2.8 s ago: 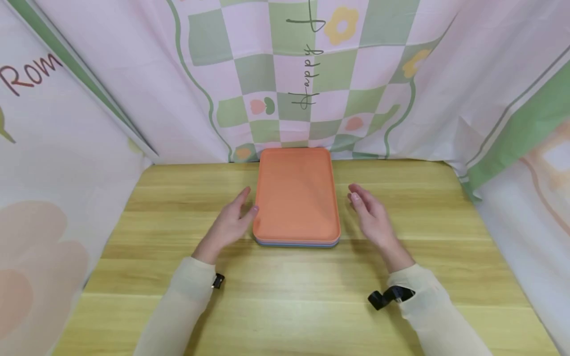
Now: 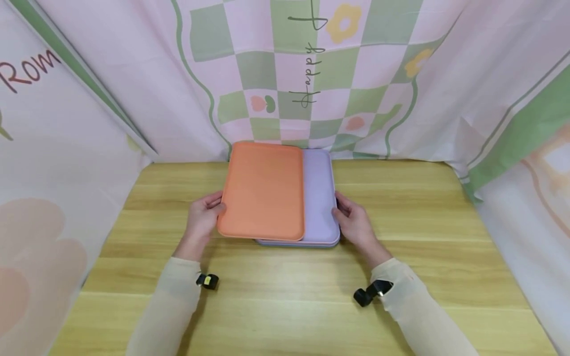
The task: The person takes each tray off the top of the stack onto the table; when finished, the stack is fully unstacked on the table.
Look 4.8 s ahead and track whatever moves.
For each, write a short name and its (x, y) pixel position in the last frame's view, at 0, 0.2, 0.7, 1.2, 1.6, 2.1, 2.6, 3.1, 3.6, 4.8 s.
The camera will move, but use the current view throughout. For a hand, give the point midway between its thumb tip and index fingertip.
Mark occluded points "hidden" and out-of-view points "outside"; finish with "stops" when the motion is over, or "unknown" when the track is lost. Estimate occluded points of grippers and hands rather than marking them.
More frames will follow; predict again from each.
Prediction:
orange plastic tray: (264, 190) (256, 190) (236, 191) (220, 194) (203, 196) (190, 198) (185, 201) stops
left hand: (237, 198) (230, 198) (208, 200) (191, 203) (175, 206) (163, 208) (156, 211) (158, 211) (156, 208) (227, 190)

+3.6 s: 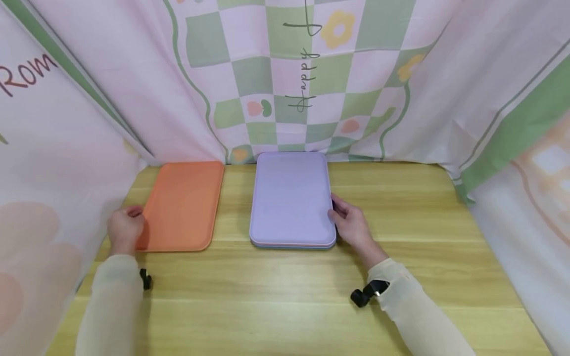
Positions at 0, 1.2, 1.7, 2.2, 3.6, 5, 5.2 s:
purple plastic tray: (292, 198) (292, 198) (292, 198) (292, 198) (280, 198) (253, 199) (253, 199)
left hand: (153, 212) (223, 194) (251, 195) (262, 198) (253, 205) (227, 205) (227, 205)
right hand: (342, 201) (341, 201) (342, 201) (342, 201) (329, 201) (301, 201) (301, 203)

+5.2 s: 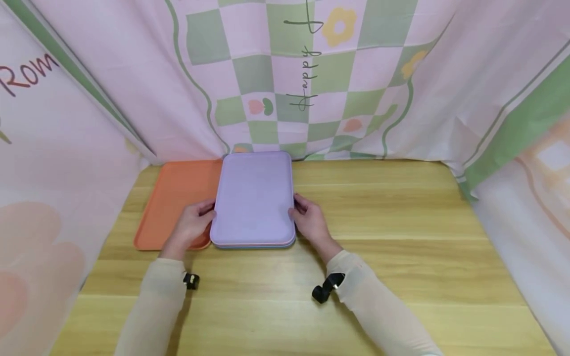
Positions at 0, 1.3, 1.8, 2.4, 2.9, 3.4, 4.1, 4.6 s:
purple plastic tray: (255, 198) (264, 195) (283, 194) (301, 193) (321, 194) (339, 197) (335, 199) (334, 199)
right hand: (303, 201) (312, 199) (332, 196) (353, 197) (375, 198) (393, 201) (387, 201) (387, 202)

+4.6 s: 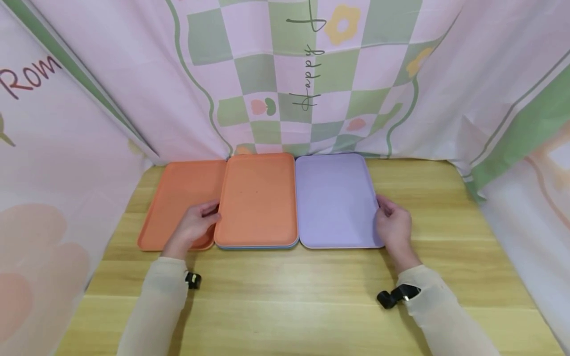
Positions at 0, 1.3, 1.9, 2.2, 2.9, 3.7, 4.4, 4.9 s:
orange plastic tray: (258, 199) (258, 199) (258, 199) (258, 199) (258, 199) (257, 199) (264, 198) (276, 197)
right hand: (391, 202) (370, 192) (333, 193) (323, 194) (307, 199) (307, 202) (313, 198) (326, 197)

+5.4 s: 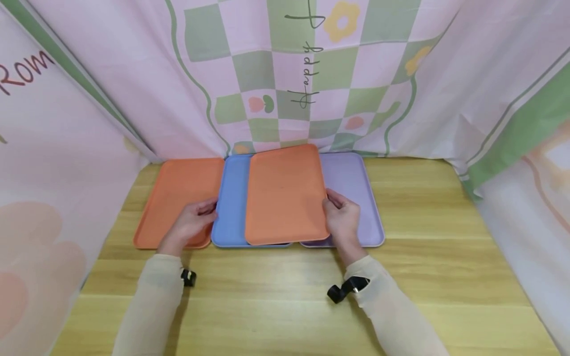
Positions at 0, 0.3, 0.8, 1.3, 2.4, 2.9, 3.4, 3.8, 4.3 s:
orange plastic tray: (287, 195) (297, 194) (319, 193) (347, 193) (395, 198) (418, 203) (431, 207) (425, 205) (420, 200)
right hand: (337, 194) (349, 194) (372, 194) (403, 197) (451, 203) (475, 209) (487, 213) (482, 209) (473, 204)

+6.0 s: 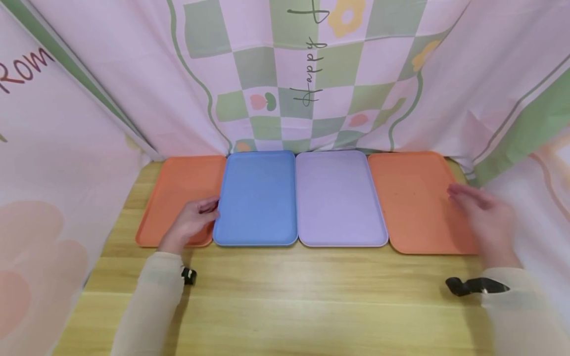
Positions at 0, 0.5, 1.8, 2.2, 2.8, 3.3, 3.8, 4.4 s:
right hand: (465, 189) (429, 186) (350, 184) (331, 188) (313, 192) (307, 194) stops

